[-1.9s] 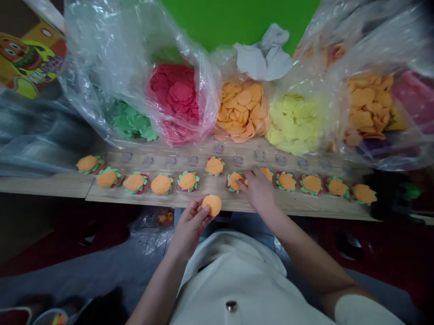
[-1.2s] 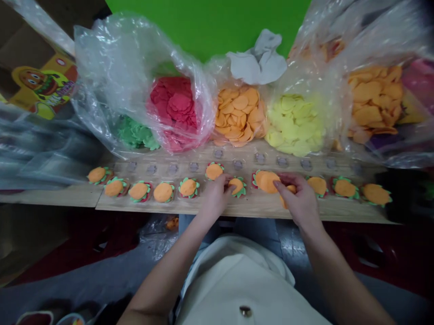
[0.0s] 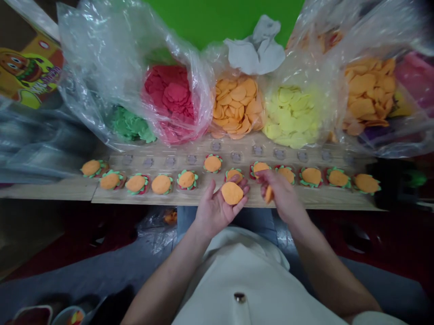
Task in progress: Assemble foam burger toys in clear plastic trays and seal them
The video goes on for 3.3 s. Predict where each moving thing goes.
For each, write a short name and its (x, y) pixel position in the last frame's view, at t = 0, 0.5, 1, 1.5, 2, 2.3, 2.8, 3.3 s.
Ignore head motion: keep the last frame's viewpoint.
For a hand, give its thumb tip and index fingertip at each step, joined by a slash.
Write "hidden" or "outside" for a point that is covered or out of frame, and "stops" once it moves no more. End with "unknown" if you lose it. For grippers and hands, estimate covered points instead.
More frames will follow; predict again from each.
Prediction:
orange foam bun disc: (269, 193) (236, 203) (188, 217) (188, 216) (186, 219) (182, 220) (174, 206) (189, 207)
left hand: (217, 180)/(239, 178) (216, 186)/(232, 182) (180, 211)/(191, 202) (179, 211)/(191, 202) (174, 212)/(190, 204) (170, 212)/(186, 205) (151, 207)/(177, 188) (176, 203)/(191, 188)
right hand: (266, 175)/(256, 176) (239, 196)/(235, 183) (215, 168)/(220, 158) (213, 170)/(219, 161) (196, 185)/(196, 175) (207, 186)/(204, 179) (239, 167)/(214, 160) (237, 178)/(220, 177)

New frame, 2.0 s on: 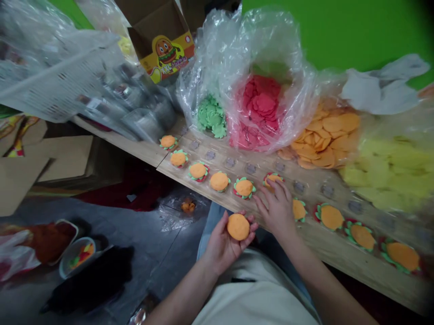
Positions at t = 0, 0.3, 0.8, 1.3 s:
orange foam bun disc: (238, 227) (234, 225) (240, 210) (255, 219)
left hand: (229, 214)/(245, 213) (226, 212)/(241, 211) (220, 201)/(245, 193) (246, 209)/(260, 199)
right hand: (257, 197)/(258, 187) (269, 204)/(267, 195) (338, 207)/(301, 184) (327, 217)/(301, 205)

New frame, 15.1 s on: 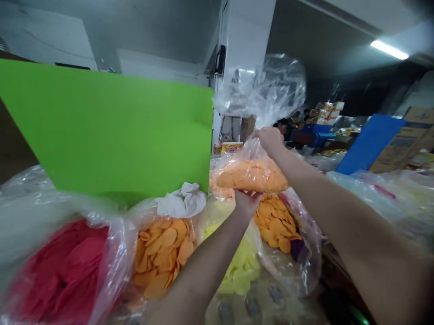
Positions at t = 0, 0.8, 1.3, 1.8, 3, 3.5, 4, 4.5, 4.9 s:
tied clear plastic bag of pale orange foam pieces: (252, 173) (239, 189) (244, 200) (245, 187) (241, 192) stops
left hand: (237, 181)/(243, 178) (235, 203)/(238, 202) (270, 231)/(267, 222) (254, 192)/(254, 193) (255, 221)/(257, 218) unknown
right hand: (257, 130)/(258, 138) (247, 168)/(246, 170) (286, 247)/(285, 248) (304, 227)/(297, 222) unknown

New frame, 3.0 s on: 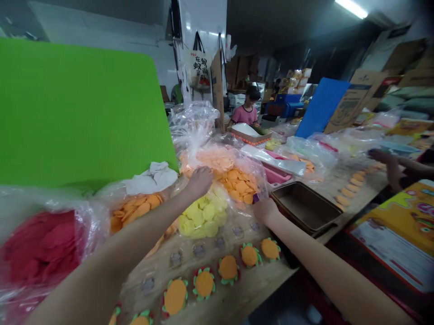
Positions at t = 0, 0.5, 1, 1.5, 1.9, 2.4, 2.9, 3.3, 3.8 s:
left hand: (211, 182)/(214, 180) outside outside outside outside outside outside outside unknown

